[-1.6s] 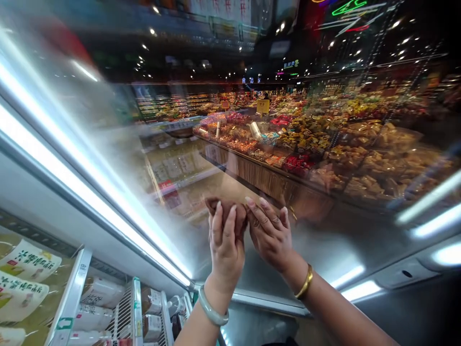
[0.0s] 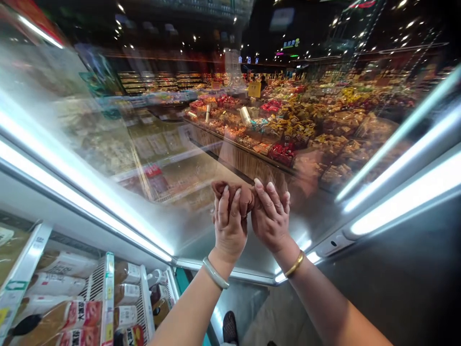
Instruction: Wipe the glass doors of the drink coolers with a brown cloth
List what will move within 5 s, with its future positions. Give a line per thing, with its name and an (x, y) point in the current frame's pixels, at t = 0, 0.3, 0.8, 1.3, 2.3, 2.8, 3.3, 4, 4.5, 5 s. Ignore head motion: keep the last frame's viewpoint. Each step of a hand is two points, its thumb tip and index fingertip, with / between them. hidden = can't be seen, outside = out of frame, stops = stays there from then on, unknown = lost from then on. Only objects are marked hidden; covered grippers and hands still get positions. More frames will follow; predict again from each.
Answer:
brown cloth: (233, 196) (231, 203) (251, 202) (267, 202) (288, 206) (273, 213) (251, 217) (239, 224) (227, 225) (215, 224)
left hand: (244, 210)/(238, 196) (246, 213)/(236, 203) (261, 209)/(256, 201) (267, 213)/(273, 204) (285, 220)/(293, 207) (269, 226)/(273, 214) (249, 228)/(247, 217) (241, 235)/(236, 225) (228, 236)/(224, 225) (220, 232)/(215, 221)
right hand: (259, 208)/(250, 191) (257, 212)/(246, 197) (271, 209)/(262, 197) (284, 210)/(283, 196) (292, 218)/(309, 212) (281, 223)/(288, 211) (265, 227)/(265, 216) (249, 236)/(245, 224) (240, 237)/(234, 223) (219, 238)/(212, 221)

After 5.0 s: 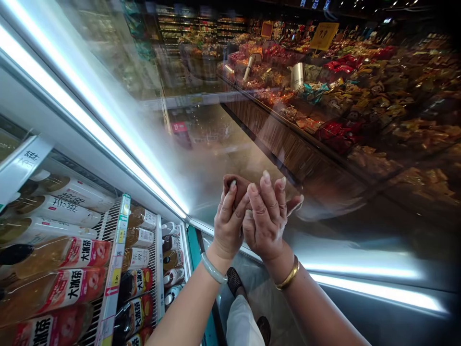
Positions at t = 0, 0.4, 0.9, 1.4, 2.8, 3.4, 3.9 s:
brown cloth: (249, 194) (246, 194) (234, 186) (212, 181) (188, 175) (206, 195) (221, 203)
left hand: (248, 207)/(250, 190) (243, 205)/(241, 188) (232, 200)/(231, 184) (214, 191)/(205, 172) (186, 185)/(172, 160) (210, 210)/(199, 191) (222, 212)/(214, 193)
right hand: (253, 215)/(255, 189) (252, 209)/(250, 182) (238, 203)/(235, 177) (222, 197)/(217, 171) (211, 189)/(203, 167) (220, 214)/(210, 202) (229, 223)/(220, 214)

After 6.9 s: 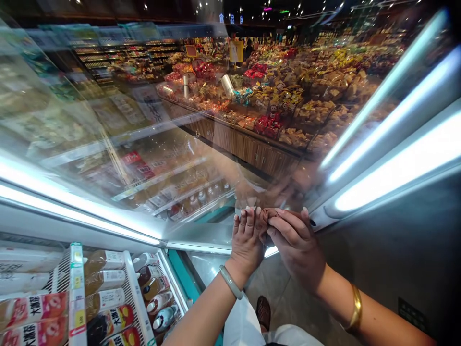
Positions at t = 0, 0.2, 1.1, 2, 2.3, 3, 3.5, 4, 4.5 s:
brown cloth: (267, 217) (260, 217) (306, 238) hidden outside hidden hidden hidden hidden
silver-framed glass cooler door: (212, 144) (200, 138) (161, 109) outside (174, 33) hidden hidden hidden hidden
left hand: (260, 230)/(259, 215) (255, 227)/(256, 213) (287, 241)/(288, 228) unknown
right hand: (276, 236)/(264, 231) (273, 236)/(261, 232) (326, 281)/(309, 282) unknown

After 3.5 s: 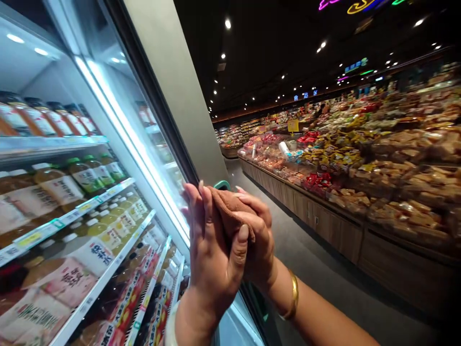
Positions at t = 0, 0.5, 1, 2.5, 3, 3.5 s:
brown cloth: (230, 211) (151, 229) hidden hidden hidden hidden
silver-framed glass cooler door: (180, 187) (134, 177) (47, 225) outside (14, 277) (14, 277)
left hand: (241, 230)/(203, 193) (167, 265)/(119, 227) unknown
right hand: (236, 234)/(233, 219) (171, 268)/(149, 257) unknown

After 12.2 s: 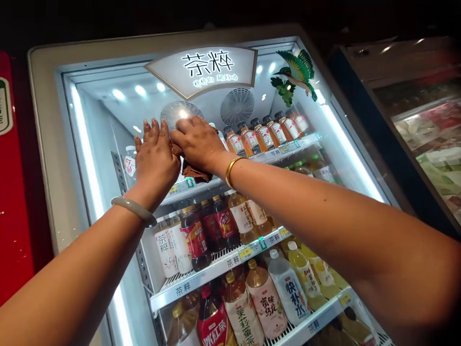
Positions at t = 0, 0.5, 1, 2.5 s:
brown cloth: (189, 161) (197, 153) (208, 144) (237, 130)
left hand: (175, 146)/(162, 123) (187, 147)/(181, 127) (192, 136)/(180, 118) (215, 134)/(206, 114)
right hand: (176, 141)/(176, 139) (183, 129)/(183, 129) (196, 125)/(194, 125) (232, 100)/(233, 121)

